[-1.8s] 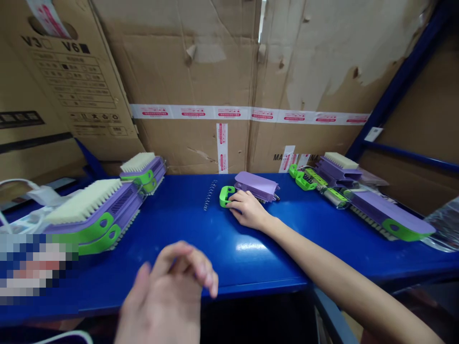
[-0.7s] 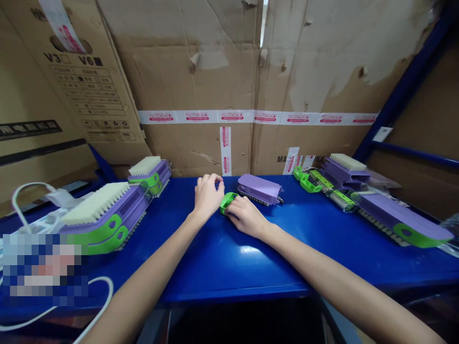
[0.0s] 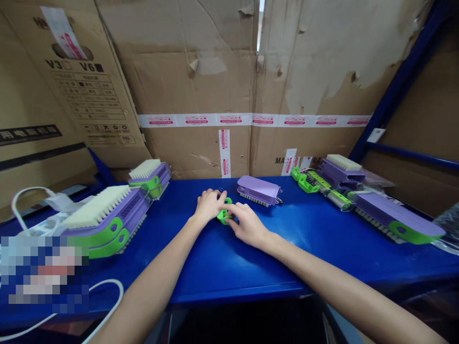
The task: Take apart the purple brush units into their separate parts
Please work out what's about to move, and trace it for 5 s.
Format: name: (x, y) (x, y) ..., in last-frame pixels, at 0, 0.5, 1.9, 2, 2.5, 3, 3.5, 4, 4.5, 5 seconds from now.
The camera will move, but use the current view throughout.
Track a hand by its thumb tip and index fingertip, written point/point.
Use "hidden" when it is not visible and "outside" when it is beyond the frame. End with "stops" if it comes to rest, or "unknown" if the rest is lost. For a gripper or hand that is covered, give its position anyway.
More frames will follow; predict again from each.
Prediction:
green plastic end cap: (225, 213) (260, 243) (316, 195) stops
metal coil spring: hidden hidden hidden hidden (235, 211) (266, 230) (351, 203) (338, 209) stops
left hand: (225, 193)/(222, 198) (224, 198)/(220, 198) (224, 198)/(220, 194) (223, 198)/(220, 193) (226, 210)/(230, 208) (257, 235)/(254, 222) (257, 231)/(251, 221) stops
right hand: (228, 220)/(219, 210) (279, 244)/(263, 233) (327, 201)/(319, 192) (328, 201)/(320, 192) (289, 227)/(282, 213) (288, 245)/(278, 235) (357, 209)/(358, 205) (341, 210)/(344, 205) (346, 215)/(344, 209) (348, 212)/(350, 209)

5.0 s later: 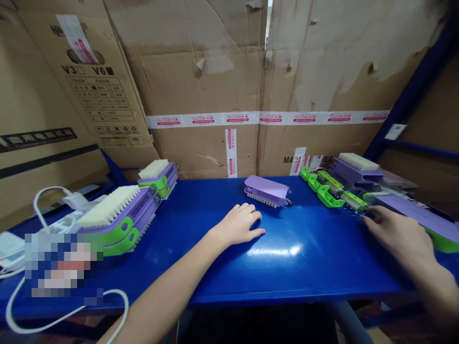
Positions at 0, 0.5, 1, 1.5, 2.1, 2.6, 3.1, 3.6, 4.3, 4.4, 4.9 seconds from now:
purple brush housing: (267, 190) (267, 190) (267, 190) (265, 190) (270, 191) (268, 192) (253, 193) (259, 194) (261, 190) (260, 190) (257, 192)
left hand: (265, 232)/(260, 222) (264, 232)/(259, 222) (265, 232)/(259, 223) (265, 232)/(260, 222) (264, 232)/(259, 223) (264, 232)/(259, 223) (255, 215)/(252, 209) (253, 212)/(252, 203) (261, 212)/(249, 179) (263, 216)/(248, 177) (260, 212)/(241, 173)
right hand: (364, 215)/(366, 212) (355, 206)/(359, 197) (303, 207)/(304, 203) (269, 191)/(278, 187) (267, 189)/(272, 181) (266, 191)/(270, 183) (254, 204)/(256, 185) (258, 196)/(260, 184) (267, 184)/(256, 185) (265, 186)/(254, 186) (263, 188)/(250, 189)

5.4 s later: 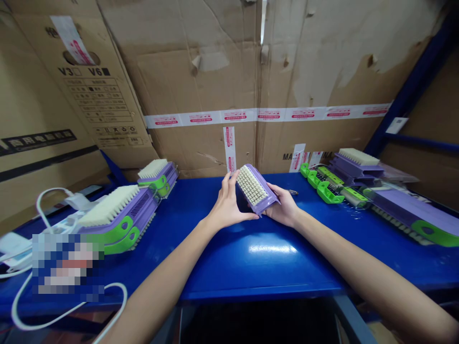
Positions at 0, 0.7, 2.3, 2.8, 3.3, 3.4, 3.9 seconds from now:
purple brush housing: (256, 189) (255, 190) (273, 222) (257, 198) (254, 193) (244, 194) (244, 194)
purple and green brush unit: (415, 217) (415, 217) hidden hidden (338, 172) (274, 190) (229, 195)
left hand: (258, 220)/(237, 169) (259, 214)/(238, 169) (275, 228)/(264, 214) (257, 209)/(255, 194) (254, 203)/(241, 173) (227, 177)/(222, 165) (235, 184)/(231, 189)

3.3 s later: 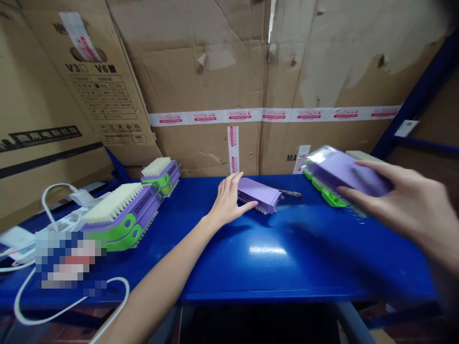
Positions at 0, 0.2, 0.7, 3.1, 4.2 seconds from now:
purple brush housing: (258, 194) (248, 194) (248, 194) (403, 208) (402, 204)
purple and green brush unit: (346, 175) (278, 191) (233, 196) (238, 203) (245, 194)
left hand: (258, 203)/(245, 173) (231, 177)/(226, 164) (239, 184)/(234, 189) (239, 189)/(231, 193) (260, 196)/(245, 191)
right hand: (343, 183)/(354, 162) (283, 205)/(284, 181) (231, 209)/(233, 192) (395, 210)/(400, 202) (391, 195)/(406, 182)

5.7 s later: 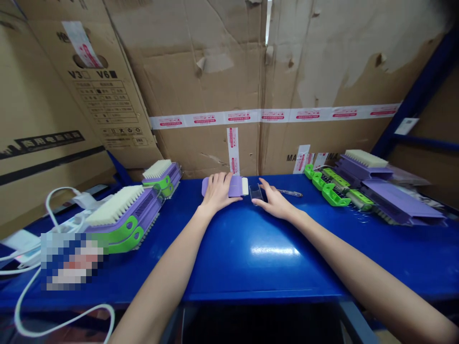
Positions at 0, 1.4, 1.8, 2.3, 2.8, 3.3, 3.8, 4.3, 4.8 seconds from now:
clear plastic cover: (255, 192) (257, 194) (257, 194) (257, 194) (257, 194) (257, 194) (257, 194) (261, 203) (263, 200)
small screwdriver: (288, 192) (268, 183) (266, 188) (263, 189) (261, 190) (260, 193) (275, 183) (275, 185) (276, 189)
white roller with green end: (245, 186) (247, 187) (247, 188) (245, 187) (245, 187) (245, 187) (245, 174) hidden hidden
left hand: (241, 199)/(233, 174) (249, 186)/(246, 179) (250, 186)/(247, 181) (250, 185)/(245, 180) (248, 186)/(245, 181) (247, 185)/(245, 181) (251, 177)/(248, 171) (267, 188)/(259, 187) (271, 209)/(257, 190)
right hand: (253, 200)/(257, 178) (271, 186)/(266, 185) (267, 192)/(265, 191) (266, 193)/(264, 193) (266, 193)/(265, 192) (263, 196)/(263, 195) (280, 187)/(280, 187) (279, 189)/(279, 189) (280, 192)/(281, 192)

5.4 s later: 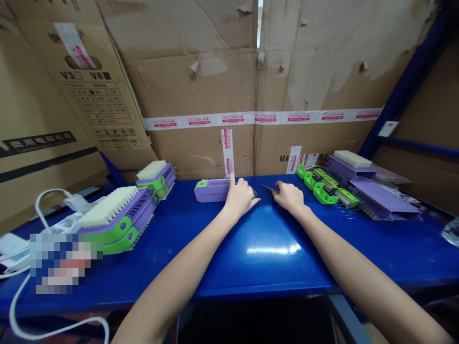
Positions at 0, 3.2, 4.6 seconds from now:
clear plastic cover: (255, 195) (366, 216) (365, 217)
left hand: (261, 200)/(250, 191) (231, 178)/(223, 180) (240, 180)/(230, 180)
right hand: (274, 190)/(276, 187) (370, 220)/(374, 220) (365, 182)/(380, 174)

